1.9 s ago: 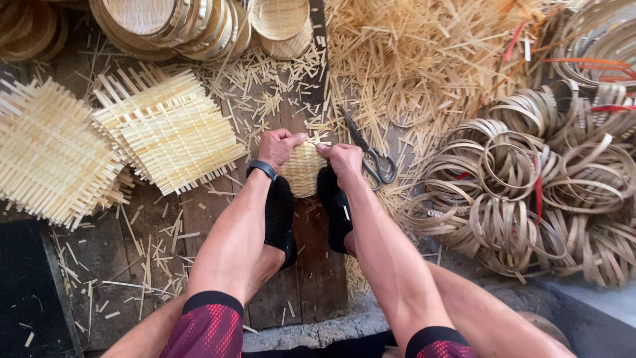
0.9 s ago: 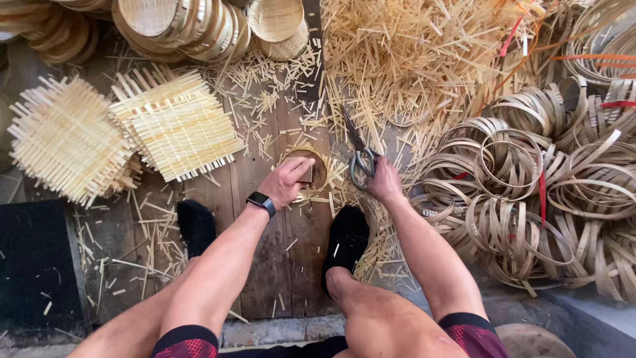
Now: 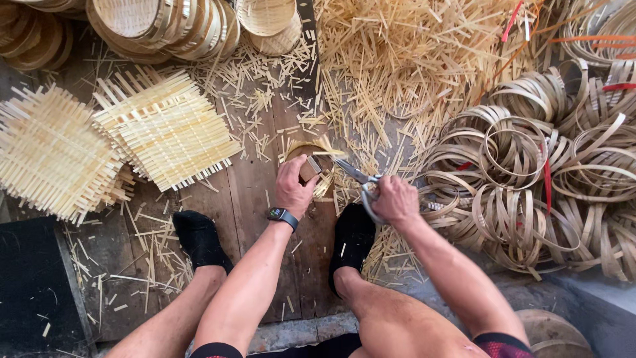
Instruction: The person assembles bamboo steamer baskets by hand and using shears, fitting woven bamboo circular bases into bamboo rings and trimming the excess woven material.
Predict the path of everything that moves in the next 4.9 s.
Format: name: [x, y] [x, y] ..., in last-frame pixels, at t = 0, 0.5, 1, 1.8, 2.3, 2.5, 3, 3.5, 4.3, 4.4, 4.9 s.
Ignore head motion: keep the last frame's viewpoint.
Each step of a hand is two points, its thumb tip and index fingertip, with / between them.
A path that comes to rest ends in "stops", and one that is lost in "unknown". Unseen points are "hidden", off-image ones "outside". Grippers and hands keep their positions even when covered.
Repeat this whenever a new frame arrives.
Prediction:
large metal shears: [364, 183] [363, 166] [360, 163] [360, 161] [355, 161] [358, 160] [348, 162] [347, 162] [371, 152] stops
round wooden mold with block handle: [309, 169] [308, 167] [310, 170] [310, 172] [309, 173] [303, 174] [304, 176] [303, 176] [302, 175] [302, 175] [315, 180]
round woven bamboo tray with rim: [307, 168] [307, 166] [309, 169] [308, 170] [309, 171] [302, 171] [305, 175] [303, 175] [302, 176] [302, 174] [315, 181]
left hand: [317, 177]/[304, 156] [320, 178]/[305, 151] [319, 180]/[309, 156] [317, 184]/[309, 157] [305, 188]/[316, 165] [316, 187]/[299, 158] [312, 185]/[283, 136] [309, 186]/[303, 164] [291, 161]/[279, 152] [289, 162]/[281, 157] [301, 168]/[295, 164]
right hand: [377, 191]/[387, 186] [373, 171]/[389, 163] [366, 170]/[384, 158] [367, 166]/[384, 154] [370, 167]/[380, 152] [376, 160]/[384, 157] [361, 168]/[373, 153] [363, 170]/[375, 157] [377, 174]/[395, 154] [365, 171]/[377, 154] [330, 164]/[335, 167]

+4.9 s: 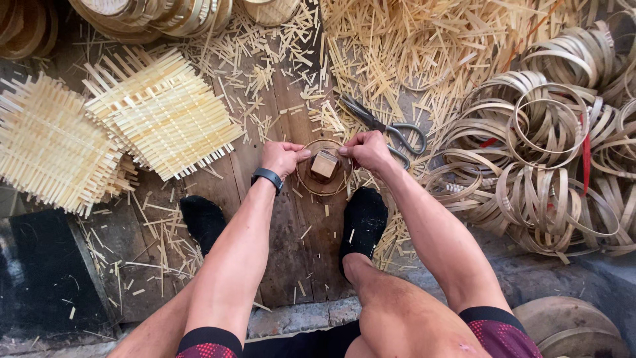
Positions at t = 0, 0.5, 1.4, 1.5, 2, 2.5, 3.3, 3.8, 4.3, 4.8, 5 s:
round wooden mold with block handle: [324, 166] [320, 160] [349, 159] [352, 158] [314, 173] [306, 158] [305, 159] [307, 155] hidden hidden hidden
round woven bamboo tray with rim: [324, 167] [320, 161] [268, 138] [176, 34] hidden hidden hidden hidden hidden hidden hidden
woven bamboo mat: [174, 121] [174, 121] [174, 121] [174, 121] [174, 121] [174, 121] [163, 115] [120, 104] [302, 167] [307, 157] [340, 165]
left hand: [309, 153]/[303, 150] [307, 171]/[311, 169] [242, 112]/[244, 123] [128, 58]/[159, 60] [301, 162]/[306, 162] [192, 142]/[181, 121] [169, 147]/[152, 144] [100, 125]/[99, 129] [278, 162]/[268, 156] [280, 162]/[267, 147] [274, 158]/[257, 143]
right hand: [339, 149]/[344, 152] [339, 165]/[344, 169] [368, 152]/[356, 165] [372, 152]/[359, 165] [344, 160]/[323, 160] [328, 164]/[325, 166] [331, 168]/[329, 176] [336, 165]/[334, 173] [330, 163]/[337, 154] [331, 149]/[347, 134] [366, 132]/[382, 118]

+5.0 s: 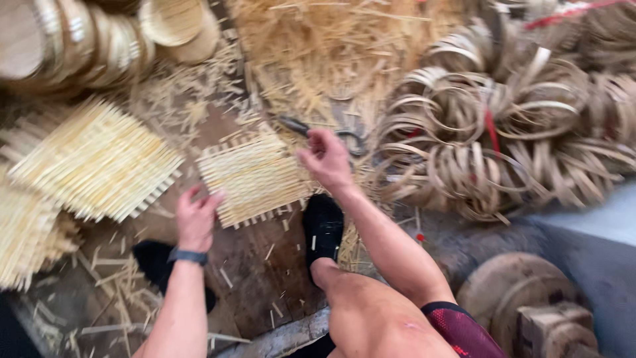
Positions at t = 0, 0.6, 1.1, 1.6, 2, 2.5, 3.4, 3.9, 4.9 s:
thin bamboo ring: hidden hidden [324, 249] [301, 288] [314, 252] [278, 221] [280, 201] [267, 176] [265, 174]
left hand: [219, 195]/[201, 185] [232, 172]/[226, 163] [269, 207]/[280, 203] [248, 214]/[268, 258] [249, 185]/[276, 220] [232, 181]/[248, 192] [230, 167]/[247, 182] [240, 180]/[235, 173] [242, 179]/[234, 177]
right hand: [297, 152]/[309, 137] [483, 99]/[480, 93] [308, 220]/[316, 212] [285, 266]/[279, 261] [289, 229]/[284, 226] [298, 176]/[290, 195] [309, 177]/[300, 178] [290, 162]/[292, 157] [285, 158]/[288, 154]

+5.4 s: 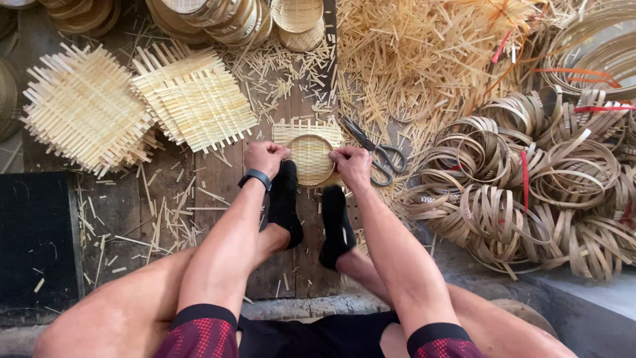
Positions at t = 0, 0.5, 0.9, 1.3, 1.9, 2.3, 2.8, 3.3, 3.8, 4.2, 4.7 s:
large metal shears: [374, 149] [374, 149] [374, 149] [374, 149] [374, 149] [373, 155] [378, 172] [368, 179] [371, 165] stops
round wooden mold with block handle: hidden hidden hidden hidden hidden [324, 167] [318, 149] [325, 154] stops
woven bamboo mat: [308, 149] [308, 149] [321, 151] [321, 150] [334, 141] [338, 160] [331, 132] [337, 138] stops
thin bamboo ring: [310, 159] [312, 157] [315, 159] [315, 159] [323, 140] [323, 167] [317, 149] [325, 154] stops
left hand: [287, 152]/[282, 152] [299, 134]/[296, 129] [314, 131]/[313, 133] [315, 130]/[313, 135] [315, 153]/[317, 143] [315, 187]/[328, 161] [319, 160]/[324, 133] [330, 167]/[329, 142] [329, 171]/[327, 144] [333, 169]/[322, 141] [326, 173]/[327, 146]
right hand: [332, 155]/[335, 154] [325, 161]/[330, 175] [307, 177]/[308, 191] [334, 147]/[337, 150] [438, 114]/[454, 119] [385, 176]/[395, 159] [374, 192]/[383, 187] [367, 186]/[381, 187] [375, 171]/[390, 166] [374, 174]/[394, 160] [383, 168]/[392, 164]

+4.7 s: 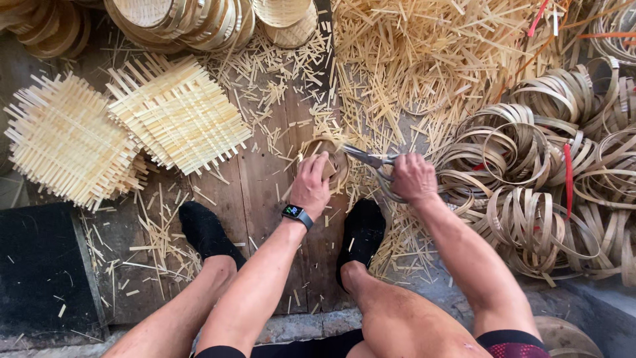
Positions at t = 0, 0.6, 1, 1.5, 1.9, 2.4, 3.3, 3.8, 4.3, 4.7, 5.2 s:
large metal shears: [378, 164] [372, 159] [373, 161] [363, 160] [367, 160] [358, 158] [387, 144] [402, 139] stops
round wooden mold with block handle: [324, 163] [318, 167] [315, 169] [314, 169] [321, 171] [319, 172] [325, 173] [343, 174] [344, 178] [338, 169] [332, 159]
woven bamboo mat: [323, 161] [318, 164] [315, 166] [313, 166] [320, 168] [318, 170] [325, 171] [342, 173] [343, 178] [337, 171] [331, 162]
thin bamboo ring: [324, 163] [318, 167] [315, 169] [314, 169] [320, 171] [318, 173] [325, 174] [342, 173] [343, 178] [337, 171] [331, 162]
left hand: [325, 181]/[324, 153] [332, 179]/[329, 156] [323, 179]/[315, 156] [326, 182]/[329, 161] [323, 186]/[322, 161] [331, 187]/[331, 161] [328, 189]/[337, 168] [330, 156]/[323, 150] [329, 162]/[325, 156] [317, 167]/[320, 168] [322, 177]/[322, 173]
right hand: [393, 168]/[403, 162] [384, 167]/[400, 155] [388, 164]/[403, 157] [371, 170]/[391, 152] [375, 169]/[394, 151] [373, 170]/[390, 149] [395, 163]/[409, 151] [362, 156]/[362, 153] [361, 159]/[361, 157] [364, 165]/[364, 166] [354, 167]/[356, 171]

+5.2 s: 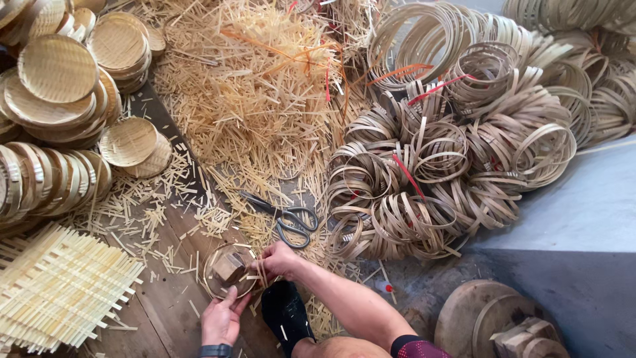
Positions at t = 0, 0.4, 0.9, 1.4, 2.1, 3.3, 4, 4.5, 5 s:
large metal shears: [279, 216] [279, 216] [279, 216] [279, 216] [279, 216] [303, 231] [277, 245] [302, 216] [305, 220]
round wooden mold with block handle: [230, 268] [230, 270] [236, 271] [238, 269] [273, 264] [237, 254] [237, 254] [237, 254] [242, 251]
woven bamboo mat: [232, 271] [229, 271] [235, 271] [218, 295] [206, 313] [216, 315] [220, 327] [146, 259] hidden
thin bamboo ring: [232, 271] [229, 271] [235, 271] [218, 295] [206, 313] [216, 315] [220, 327] [146, 259] hidden
left hand: [231, 289]/[230, 285] [222, 290]/[219, 287] [196, 280]/[211, 270] [175, 291]/[204, 279] [196, 319]/[190, 297] [194, 300]/[200, 292] [201, 304]/[207, 297] [100, 253]/[112, 251] [187, 280]/[190, 276]
right hand: [252, 265]/[256, 267] [248, 253]/[257, 257] [242, 270]/[252, 262] [259, 257]/[257, 255] [289, 246]/[306, 241] [314, 252]/[322, 235] [282, 260]/[298, 244] [306, 237]/[316, 229] [265, 265]/[264, 228]

